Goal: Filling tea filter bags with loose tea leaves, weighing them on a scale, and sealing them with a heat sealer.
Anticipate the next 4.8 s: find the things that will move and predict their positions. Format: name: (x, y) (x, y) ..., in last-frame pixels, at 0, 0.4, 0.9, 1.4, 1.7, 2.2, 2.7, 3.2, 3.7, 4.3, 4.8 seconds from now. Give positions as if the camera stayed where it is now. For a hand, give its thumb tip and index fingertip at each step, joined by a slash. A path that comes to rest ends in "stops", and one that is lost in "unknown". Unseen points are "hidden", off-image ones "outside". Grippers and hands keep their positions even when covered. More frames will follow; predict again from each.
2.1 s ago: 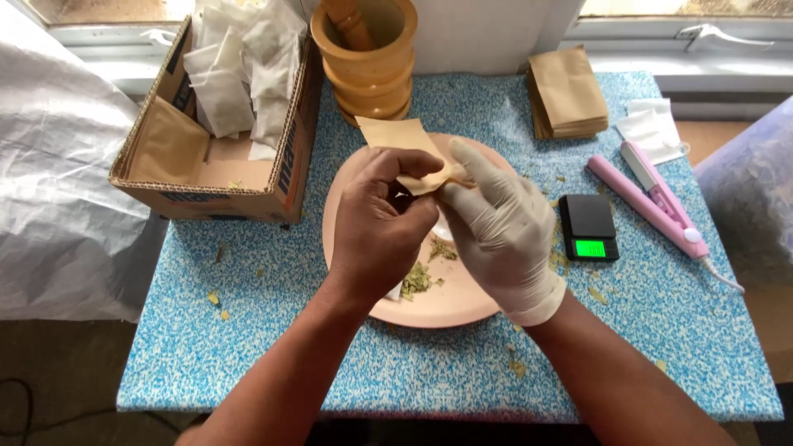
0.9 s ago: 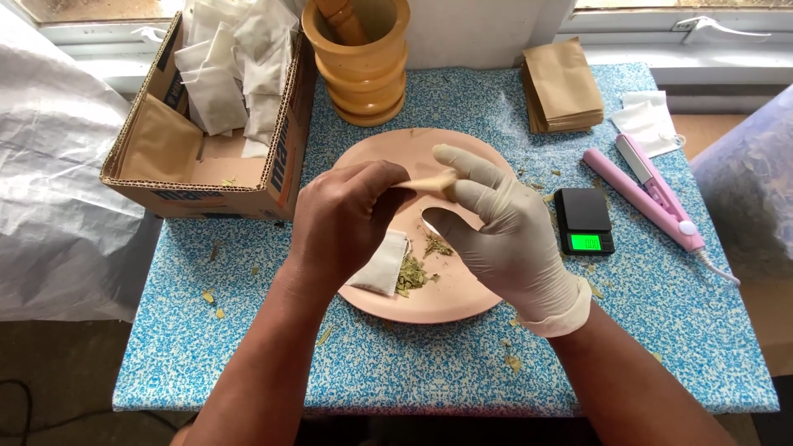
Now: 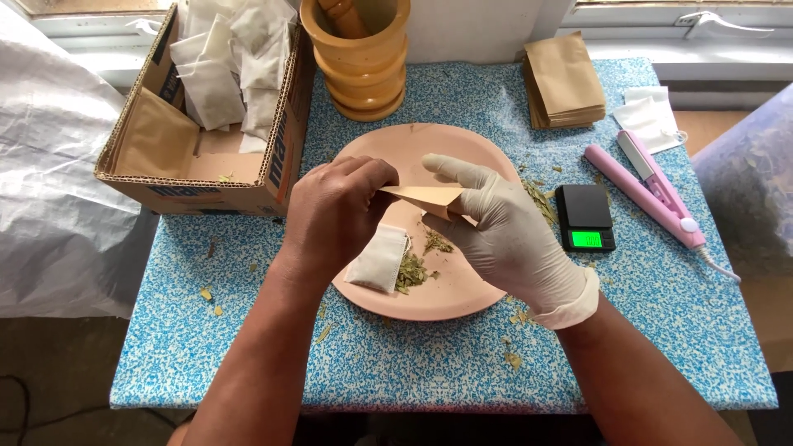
brown kraft paper pouch: (424, 196) (419, 197) (413, 219) (401, 208) (390, 202) (391, 209) (394, 217) (359, 201) (337, 194) (334, 195) (343, 196)
filled white tea filter bag: (379, 259) (379, 259) (379, 259) (379, 259) (379, 259) (379, 259) (379, 259) (379, 259) (379, 259) (341, 269) (346, 272)
left hand: (390, 191)/(388, 186) (366, 189)/(372, 182) (381, 254)/(426, 174) (397, 242)/(425, 179) (386, 235)/(415, 177) (385, 238)/(417, 188) (387, 249)/(409, 194) (362, 233)/(380, 180) (350, 230)/(353, 165) (343, 231)/(349, 169) (349, 232)/(360, 173)
right hand: (426, 219)/(425, 214) (427, 219)/(424, 227) (429, 214)/(462, 231) (409, 213)/(420, 208) (408, 206)/(408, 201) (403, 227)/(392, 216) (427, 226)/(435, 243) (412, 221)/(398, 205) (381, 238)/(396, 215) (378, 230)/(388, 221) (400, 229)/(391, 230)

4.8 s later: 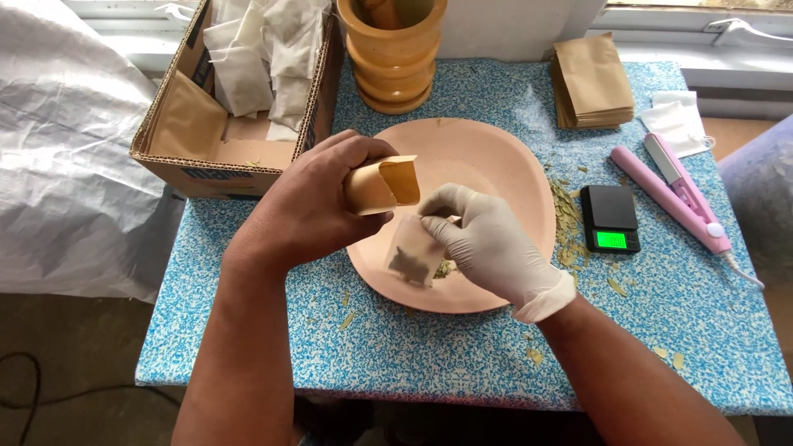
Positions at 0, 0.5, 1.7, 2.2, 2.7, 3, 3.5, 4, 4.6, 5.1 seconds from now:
brown kraft paper pouch: (377, 186) (408, 186) (436, 193) (436, 193) (437, 192) (440, 194) (443, 195) (444, 197) (447, 200) (442, 204)
filled white tea filter bag: (415, 251) (512, 191) (505, 181) (502, 181) (502, 187) (499, 191) (498, 192) (493, 191) (492, 191) (481, 200)
left hand: (380, 222)/(395, 163) (410, 222)/(418, 149) (442, 236)/(440, 148) (439, 234)/(437, 147) (430, 227)/(435, 147) (430, 222)/(438, 150) (426, 222)/(440, 150) (429, 223)/(442, 151) (433, 225)/(448, 154) (443, 245)/(450, 166)
right hand: (427, 222)/(418, 223) (555, 164)/(551, 157) (533, 168)/(531, 165) (525, 174)/(528, 168) (489, 192)/(514, 170) (481, 204)/(509, 178) (475, 203)/(501, 186) (483, 196)/(492, 190) (474, 205)/(486, 191) (490, 207)/(489, 193)

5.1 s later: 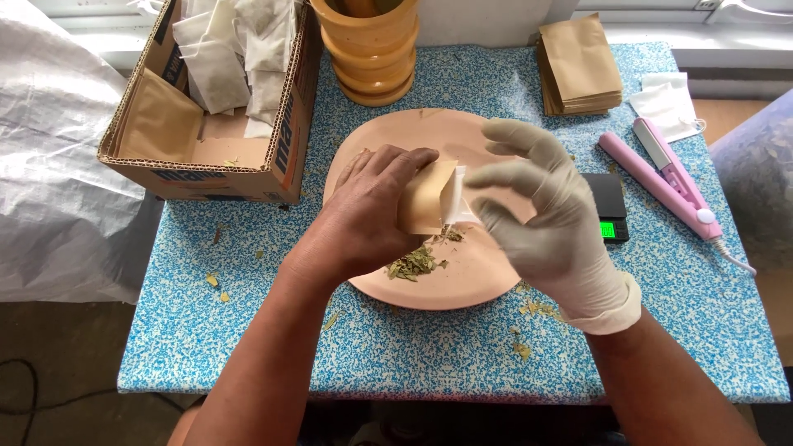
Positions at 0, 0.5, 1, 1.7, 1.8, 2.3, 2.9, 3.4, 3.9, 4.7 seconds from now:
brown kraft paper pouch: (425, 198) (425, 219) (432, 234) (434, 246) (434, 244) (439, 234) stops
left hand: (427, 240)/(432, 158) (428, 259)/(449, 182) (429, 269)/(459, 199) (413, 268)/(472, 231) (412, 267)/(469, 233) (425, 265)/(458, 198) (421, 262)/(459, 211) (423, 259)/(461, 207) (423, 257)/(463, 206) (425, 264)/(462, 209)
right hand: (471, 200)/(468, 186) (452, 216)/(453, 218) (442, 232)/(468, 237) (457, 233)/(432, 189) (456, 242)/(433, 198) (471, 241)/(457, 148) (434, 242)/(435, 225) (444, 241)/(453, 235) (431, 250)/(431, 223) (430, 256)/(425, 228)

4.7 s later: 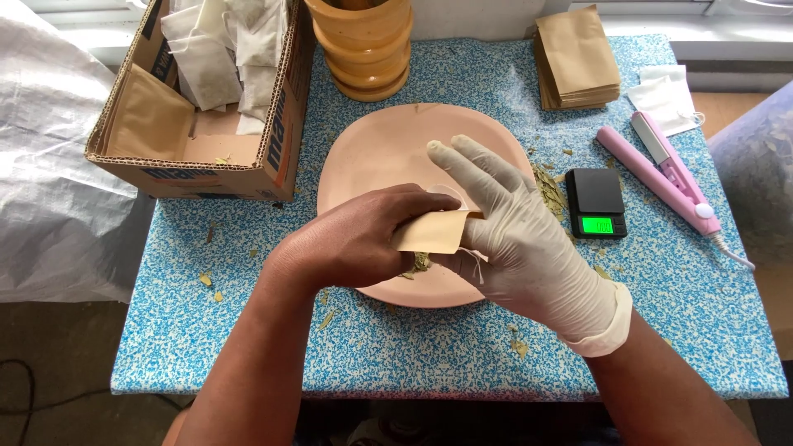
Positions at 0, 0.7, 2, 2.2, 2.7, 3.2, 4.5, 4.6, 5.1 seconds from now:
brown kraft paper pouch: (431, 232) (422, 225) (424, 224) (428, 227) (448, 244) (447, 244) (467, 173) (465, 169) (469, 190)
left hand: (420, 261)/(458, 206) (405, 250)/(453, 195) (398, 249)/(454, 196) (406, 252)/(455, 197) (411, 261)/(471, 212) (409, 260)/(473, 211) (495, 233)/(429, 113) (484, 223)/(423, 110) (457, 186)/(456, 179)
right hand: (425, 253)/(419, 225) (456, 257)/(454, 222) (459, 228)/(461, 214) (465, 226)/(472, 215) (478, 238)/(454, 190) (486, 244)/(465, 184) (479, 194)/(487, 172) (495, 189)/(490, 173) (488, 190)/(482, 166)

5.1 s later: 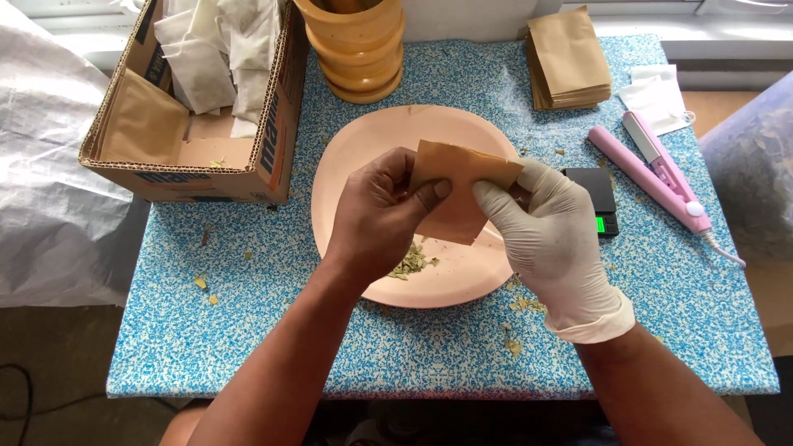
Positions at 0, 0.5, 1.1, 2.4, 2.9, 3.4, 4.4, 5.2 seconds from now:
brown kraft paper pouch: (460, 190) (453, 195) (448, 193) (431, 216) (439, 222) (450, 234) (458, 242) (458, 245)
pink heat sealer iron: (653, 175) (653, 175) (653, 175) (655, 163) (647, 179) (547, 216) (518, 217) (514, 216)
left hand: (448, 185)/(446, 178) (433, 173)/(438, 177) (428, 175)/(432, 160) (419, 196)/(423, 180) (431, 201)/(431, 187) (439, 209)/(441, 194) (450, 216)/(453, 199) (451, 220)/(457, 203)
right hand: (478, 189)/(472, 166) (479, 188)/(472, 172) (486, 186)/(482, 166) (644, 183)/(674, 172) (610, 203)/(640, 204) (529, 242)/(529, 192) (503, 244)/(510, 204) (500, 244)/(506, 207)

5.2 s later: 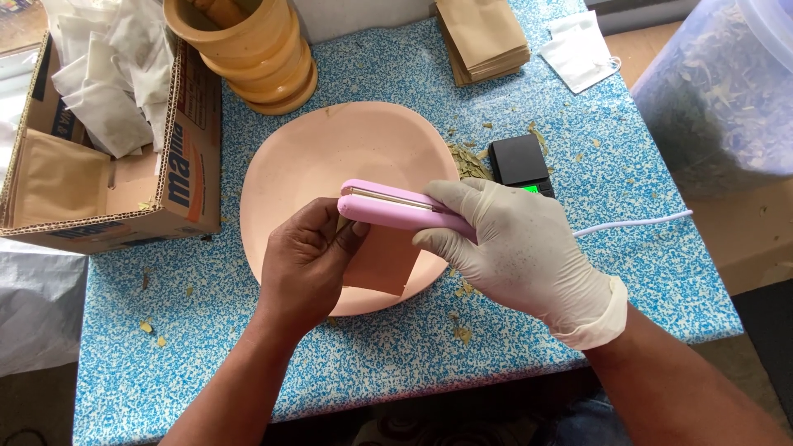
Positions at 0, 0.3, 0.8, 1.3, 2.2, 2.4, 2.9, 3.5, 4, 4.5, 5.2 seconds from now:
brown kraft paper pouch: (378, 247) (378, 247) (375, 244) (372, 231) (369, 221) stops
pink heat sealer iron: (420, 209) (419, 209) (416, 207) (411, 204) (414, 195) stops
left hand: (364, 223)/(372, 203) (363, 222)/(372, 203) (361, 220)/(368, 207) (357, 231)/(357, 208) (356, 234)/(357, 218) (359, 235)/(358, 225) (361, 237)/(361, 223) stops
right hand: (416, 239)/(420, 199) (416, 237)/(420, 199) (410, 233)/(422, 197) (406, 231)/(422, 181) (411, 220)/(426, 175) stops

